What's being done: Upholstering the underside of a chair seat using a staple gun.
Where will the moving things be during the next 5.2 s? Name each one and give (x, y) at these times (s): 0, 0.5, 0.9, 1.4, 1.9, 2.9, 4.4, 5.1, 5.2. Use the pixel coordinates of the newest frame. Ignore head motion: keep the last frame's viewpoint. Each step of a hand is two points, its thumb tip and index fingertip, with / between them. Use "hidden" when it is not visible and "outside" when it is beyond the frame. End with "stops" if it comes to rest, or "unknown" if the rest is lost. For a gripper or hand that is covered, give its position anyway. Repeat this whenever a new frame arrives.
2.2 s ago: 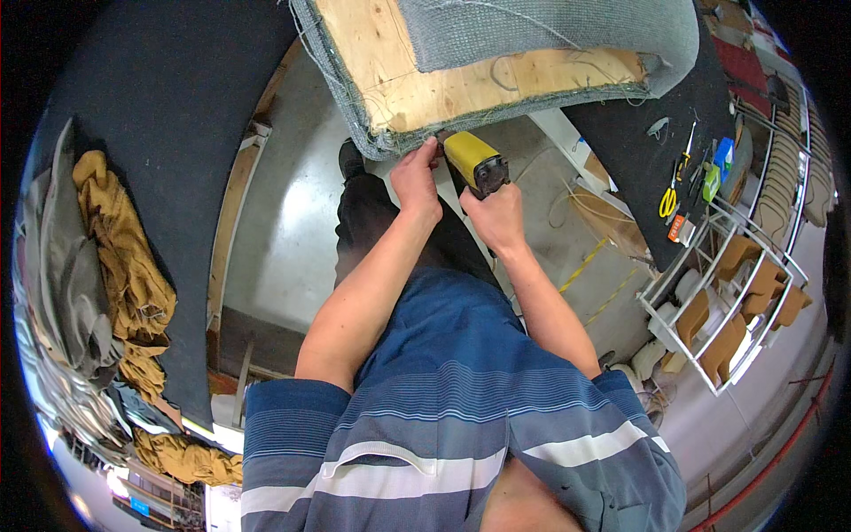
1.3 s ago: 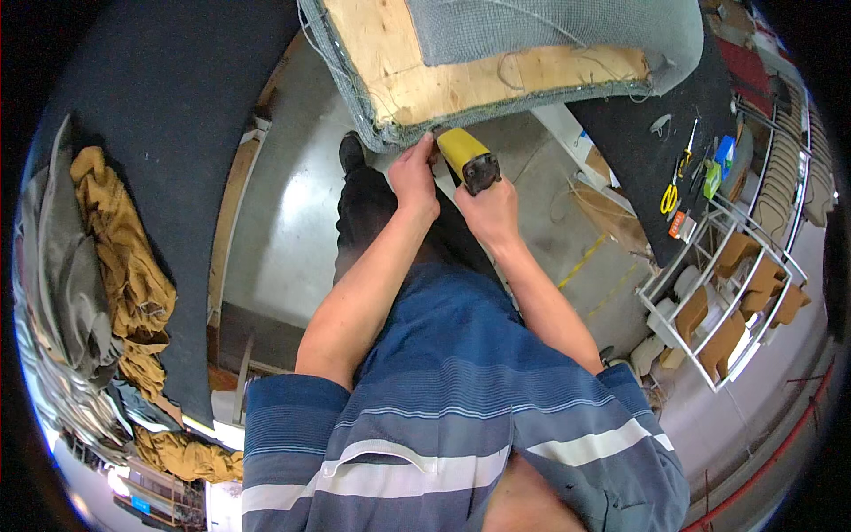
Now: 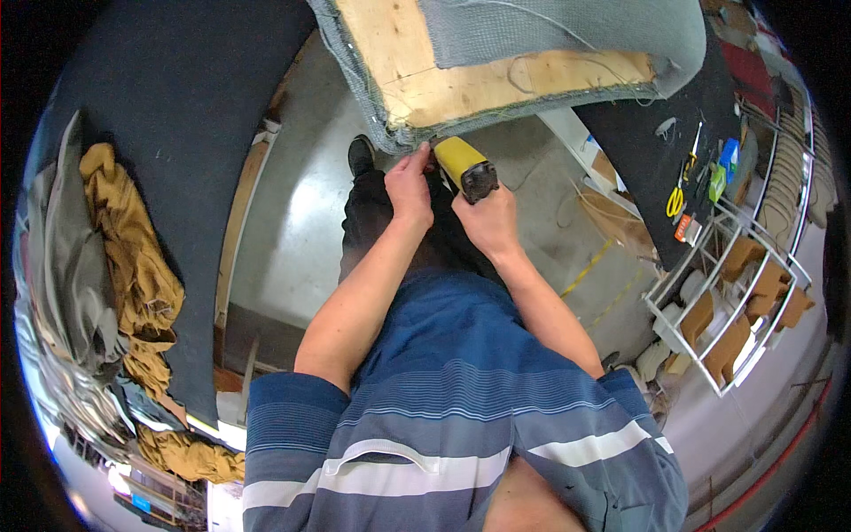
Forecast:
gray upholstered chair seat: (508, 48) (501, 34) (504, 23) (501, 6) hidden hidden hidden outside outside
yellow pneumatic staple gun: (464, 168) (556, 194) (653, 160) (654, 131) (656, 133) (663, 139) stops
left hand: (422, 145)/(430, 155) (420, 153)/(419, 147) (408, 142)/(407, 142) (456, 129)/(446, 107) outside unknown
right hand: (458, 194)/(466, 172) (540, 215)/(543, 211) (635, 170)/(646, 160) (638, 142)/(649, 131) (707, 21)/(705, 12) unknown

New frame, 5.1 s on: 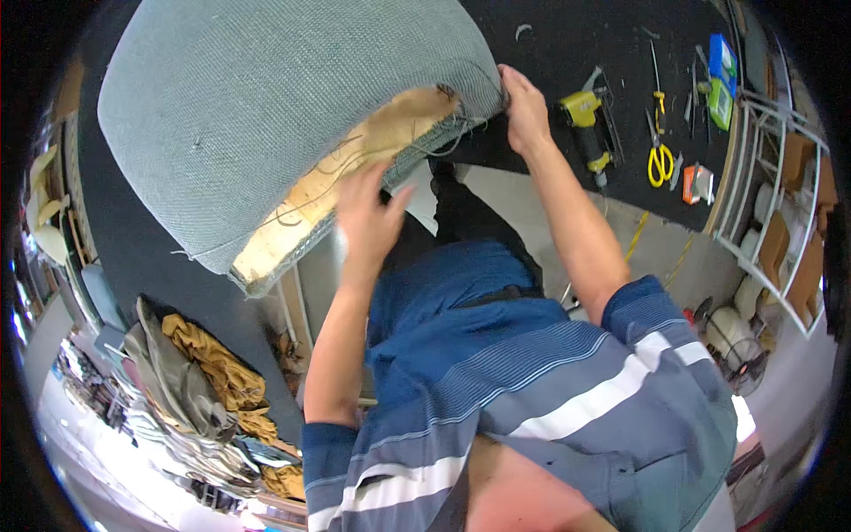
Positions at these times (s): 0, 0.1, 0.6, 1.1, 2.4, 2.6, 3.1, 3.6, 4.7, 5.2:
gray upholstered chair seat: (293, 120) (285, 121) (285, 115) (293, 113) (285, 112) (286, 110) (284, 105) (288, 103) (295, 115) (161, 92)
left hand: (400, 191)/(379, 170) (450, 160)/(428, 131) (419, 119)/(412, 115) (452, 121)/(433, 111) (454, 113)/(432, 100) (459, 112)/(432, 98) (459, 113)/(431, 98) (455, 107)/(431, 90) (414, 207)/(410, 188) (216, 248)/(225, 221)
right hand: (507, 73)/(494, 69) (502, 89)/(498, 93) (465, 133)/(462, 142) (462, 124)/(462, 136) (468, 111)/(470, 121) (500, 111)/(491, 123) (467, 110)/(466, 121) (472, 109)/(464, 120) (501, 78)/(481, 74) (548, 3)/outside

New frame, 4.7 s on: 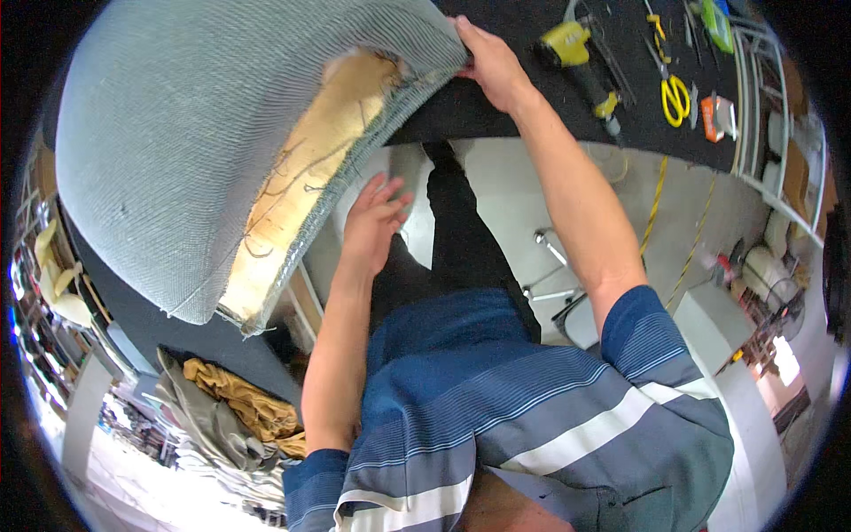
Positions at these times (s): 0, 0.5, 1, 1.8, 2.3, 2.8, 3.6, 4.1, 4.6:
gray upholstered chair seat: (233, 133) (78, 161) hidden hidden hidden hidden (255, 159) (245, 187) (257, 179)
left hand: (394, 199)/(387, 177) (153, 315)/(161, 280) unknown

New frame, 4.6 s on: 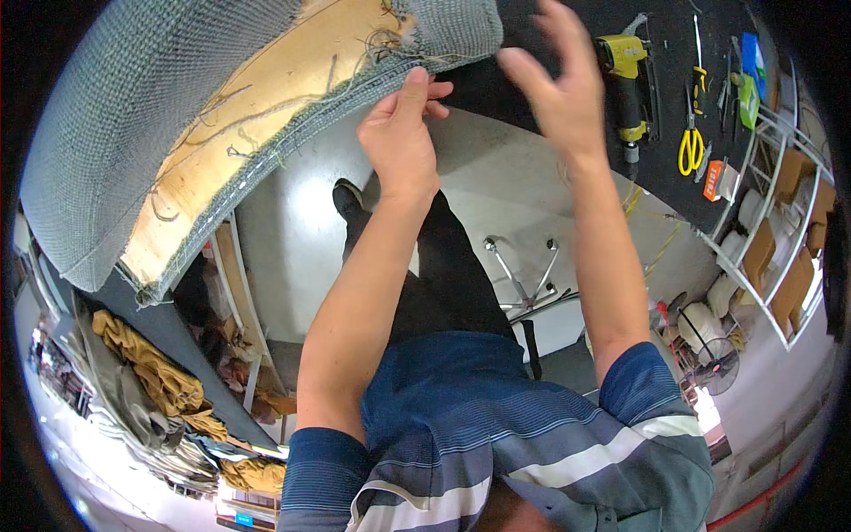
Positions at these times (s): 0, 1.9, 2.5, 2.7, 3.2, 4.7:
gray upholstered chair seat: (206, 93) (216, 110) (210, 100) (210, 100) (183, 31) (183, 31)
yellow pneumatic staple gun: (625, 70) (506, 122) (513, 115) (532, 131) (565, 178) (655, 93)
left hand: (421, 70)/(437, 83) (438, 74)/(450, 92) (419, 82)/(439, 98) (416, 82)/(433, 91) (488, 176)/(519, 193) (626, 136)/(619, 89)
right hand: (514, 60)/(549, 11) (473, 159)/(480, 130) (482, 154)/(486, 117) (497, 168)/(502, 128) (563, 202)/(545, 165) (695, 150)/(689, 136)

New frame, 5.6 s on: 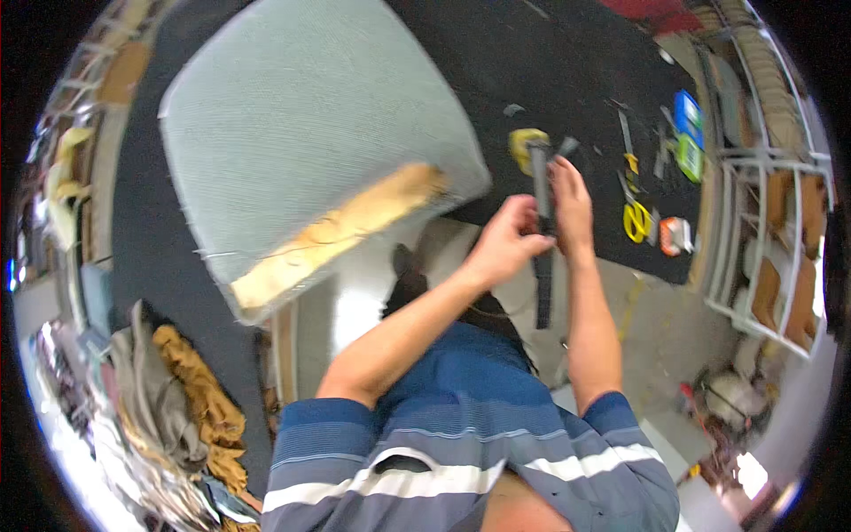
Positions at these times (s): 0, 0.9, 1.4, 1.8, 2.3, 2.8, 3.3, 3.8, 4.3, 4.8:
gray upholstered chair seat: (316, 153) (326, 133) (310, 103) (223, 3) outside outside outside (236, 20) (339, 155) (341, 194)
yellow pneumatic staple gun: (535, 170) (560, 174) (569, 170) stops
left hand: (554, 245)/(546, 206) (387, 267)/(385, 255) (346, 257)/(331, 220) (177, 62)/(183, 74) unknown
right hand: (559, 172)/(555, 162) (547, 177)/(560, 172) (518, 119)/(504, 91) outside unknown

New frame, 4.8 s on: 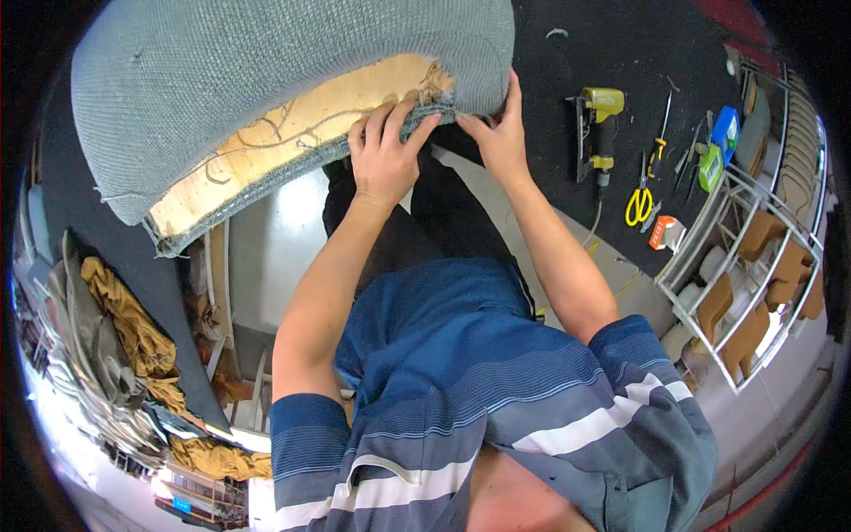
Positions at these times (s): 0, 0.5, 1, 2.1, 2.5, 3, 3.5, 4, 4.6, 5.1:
gray upholstered chair seat: (279, 86) (269, 101) (280, 92) (269, 94) stops
yellow pneumatic staple gun: (600, 118) (600, 118) (604, 112) (506, 155) (494, 156) (505, 153) (496, 154) (496, 153) (484, 150) (479, 155)
left hand: (408, 139)/(436, 115) (457, 125)/(465, 130) (450, 117)/(455, 125) (453, 115)/(459, 116) (452, 117)/(457, 120) (444, 119)/(453, 125) (443, 121)/(450, 129) (437, 125)/(446, 130) (435, 127)/(443, 134) (424, 128)/(434, 135)
right hand: (458, 119)/(506, 72) (460, 113)/(507, 72) (597, 123)/(625, 112) (479, 177)/(487, 151) (467, 177)/(472, 163) (477, 176)/(486, 154) (471, 178)/(478, 156) (473, 178)/(480, 154) (467, 183)/(473, 157) (460, 187)/(463, 157)

